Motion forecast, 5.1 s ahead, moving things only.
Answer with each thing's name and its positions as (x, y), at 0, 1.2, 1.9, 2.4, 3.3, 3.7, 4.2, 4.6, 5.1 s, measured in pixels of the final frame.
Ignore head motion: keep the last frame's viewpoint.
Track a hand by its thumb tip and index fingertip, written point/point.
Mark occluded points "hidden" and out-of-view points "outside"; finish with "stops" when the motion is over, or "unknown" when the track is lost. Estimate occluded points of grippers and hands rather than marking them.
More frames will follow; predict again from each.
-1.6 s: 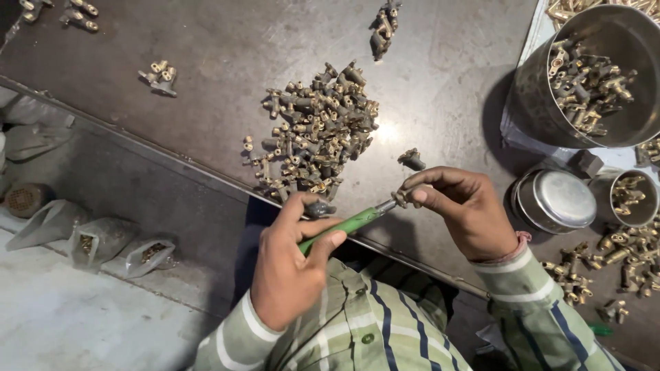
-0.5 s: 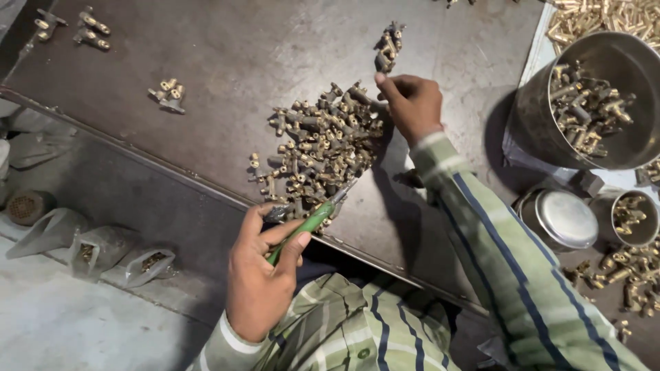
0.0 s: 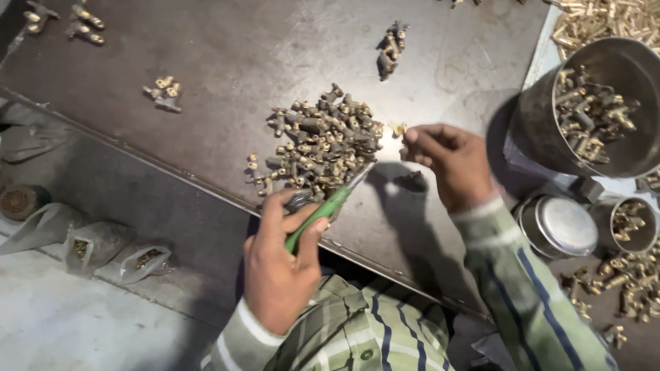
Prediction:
green-handled screwdriver tool: (326, 210) (330, 272) (443, 279) (474, 320) (465, 296) (379, 224) (397, 239) (387, 249) (377, 238)
small brass valve: (402, 134) (367, 239) hidden hidden hidden (436, 231) (454, 211) (449, 227) (429, 206)
left hand: (320, 218)/(298, 192) (322, 284)/(315, 262) (390, 285)/(375, 222) (394, 267)/(426, 225) (418, 292)/(418, 228) (354, 241)/(342, 217) (362, 249)/(369, 243) (356, 256)/(354, 226) (338, 267)/(355, 249)
right hand: (412, 135)/(409, 134) (383, 231)/(373, 218) (441, 251)/(425, 229) (452, 280)/(431, 249) (457, 257)/(434, 228) (449, 211)/(427, 196) (475, 204)/(456, 183) (463, 217)/(453, 192) (455, 197)/(436, 215)

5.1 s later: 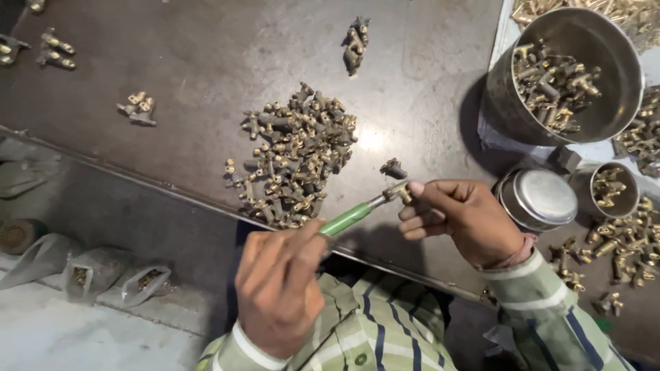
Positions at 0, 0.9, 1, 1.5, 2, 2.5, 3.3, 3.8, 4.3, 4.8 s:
green-handled screwdriver tool: (340, 222) (342, 228) (346, 237) (367, 239) (360, 243) (353, 257) (345, 236) (316, 239) (326, 239) (340, 238)
small brass valve: (400, 191) (403, 192) (406, 192) (410, 193) (414, 205) (405, 206) (408, 201) (415, 198) (385, 206) (466, 172)
left hand: (305, 255)/(317, 234) (316, 242)/(310, 231) (326, 250)/(314, 225) (349, 250)/(356, 237) (344, 249)/(332, 218) (337, 259)/(342, 243) (337, 250)/(325, 226) (302, 240)/(284, 222) unknown
right hand: (423, 178)/(409, 199) (418, 191)/(404, 184) (420, 194)/(406, 184) (428, 183)/(413, 181) (429, 206)/(409, 189) (423, 199)/(408, 188) (425, 196)/(411, 195) (426, 199)/(412, 182) (396, 211)/(387, 196) (483, 174)/(468, 162)

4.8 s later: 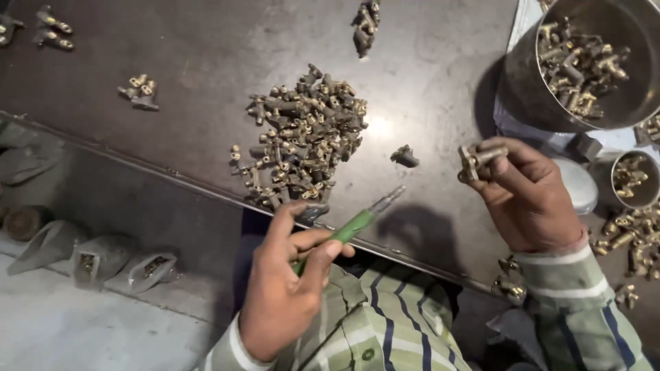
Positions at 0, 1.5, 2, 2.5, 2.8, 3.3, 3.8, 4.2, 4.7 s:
green-handled screwdriver tool: (346, 230) (471, 183) (336, 233) (285, 223) (311, 207) (343, 215) (305, 270) (313, 265) (378, 263)
small brass valve: hidden hidden hidden (362, 129) (366, 136) (392, 174) (350, 222) (354, 216) hidden
left hand: (333, 243)/(317, 209) (443, 197)/(437, 165) (346, 259)/(329, 207) (280, 242)/(260, 215) (303, 220)/(283, 196) (336, 230)/(322, 199) (304, 279)/(286, 252) (308, 270)/(292, 243) (370, 256)/(353, 208)
right hand: (498, 162)/(482, 149) (486, 187)/(463, 190) (427, 167)/(420, 164) (365, 131)/(367, 122) (372, 136)/(375, 130) (398, 185)/(398, 178) (369, 237)/(368, 220) (358, 214)/(353, 196) (399, 233)/(378, 219)

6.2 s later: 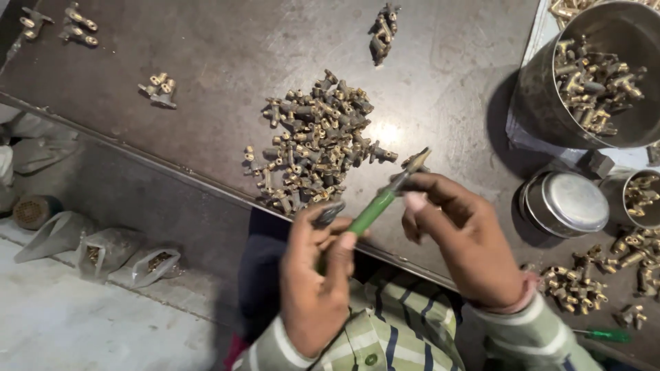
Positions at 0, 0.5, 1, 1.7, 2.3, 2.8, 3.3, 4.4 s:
green-handled screwdriver tool: (366, 217) (382, 226) (370, 240) (376, 235) (375, 228) (368, 217) (372, 224) (383, 251)
small brass valve: hidden (442, 192) (433, 207) (434, 190) (465, 162) (424, 191) (422, 198) (438, 203)
left hand: (358, 241)/(338, 203) (365, 240)/(358, 214) (342, 246)/(331, 215) (368, 244)/(356, 212) (369, 239)/(356, 207) (346, 242)/(361, 217) (353, 244)/(351, 220) (371, 250)/(374, 228)
right hand: (413, 198)/(400, 189) (464, 184)/(445, 165) (451, 202)/(439, 171) (453, 188)/(437, 180) (491, 155)/(471, 155) (476, 166)/(441, 168) (444, 192)/(429, 193) (457, 201)/(444, 185)

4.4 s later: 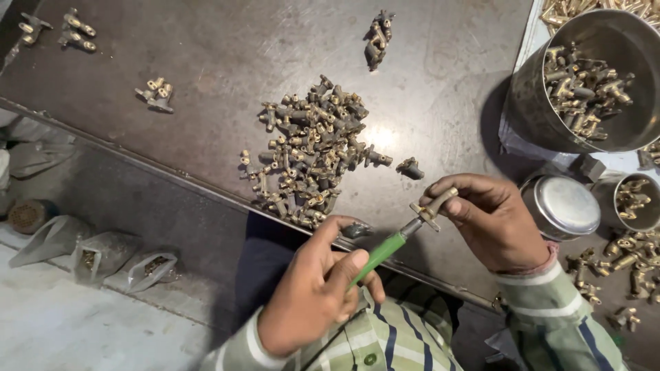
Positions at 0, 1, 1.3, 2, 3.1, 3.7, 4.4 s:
green-handled screwdriver tool: (378, 255) (381, 251) (375, 243) (368, 240) (381, 262) (371, 233) (319, 232)
small brass valve: (433, 207) (421, 204) (416, 200) (421, 203) (450, 191) (465, 174) hidden
left hand: (366, 253)/(370, 231) (377, 251)/(377, 230) (369, 242)/(362, 212) (377, 243)/(363, 206) (382, 247)/(394, 218) (381, 236)/(360, 195) (323, 239)/(302, 206)
right hand: (452, 205)/(439, 189) (437, 205)/(423, 195) (433, 201)/(420, 190) (436, 207)/(424, 193) (482, 186)/(462, 177) (483, 176)/(474, 164) (385, 166)/(385, 153)

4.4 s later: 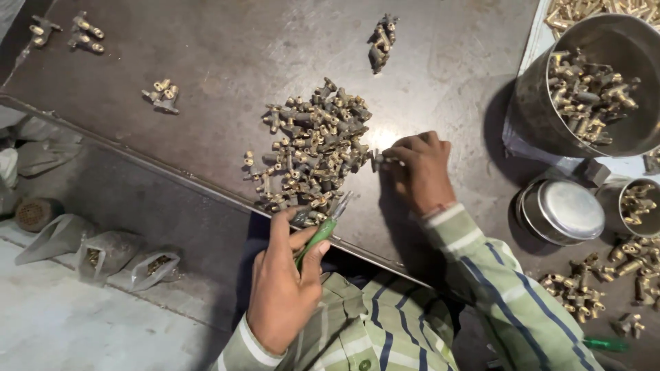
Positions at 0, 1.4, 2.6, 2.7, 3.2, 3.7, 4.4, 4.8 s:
green-handled screwdriver tool: (320, 236) (332, 246) (461, 301) (462, 299) (372, 225) (362, 222) (351, 225) (362, 230)
small brass valve: (386, 161) (361, 208) hidden hidden hidden (402, 197) (402, 194) (412, 196)
left hand: (323, 243)/(303, 210) (329, 252)/(306, 218) (336, 257)/(373, 214) (338, 255)/(380, 211) (377, 249)/(354, 199) (342, 244)/(351, 215) (345, 240)/(333, 211) (356, 241)/(347, 209)
right hand: (387, 170)/(386, 157) (360, 216)/(356, 196) (435, 250)/(410, 236) (437, 248)/(409, 236) (400, 207)/(393, 197) (438, 181)/(419, 169) (426, 189)/(410, 179) (429, 191)/(416, 183)

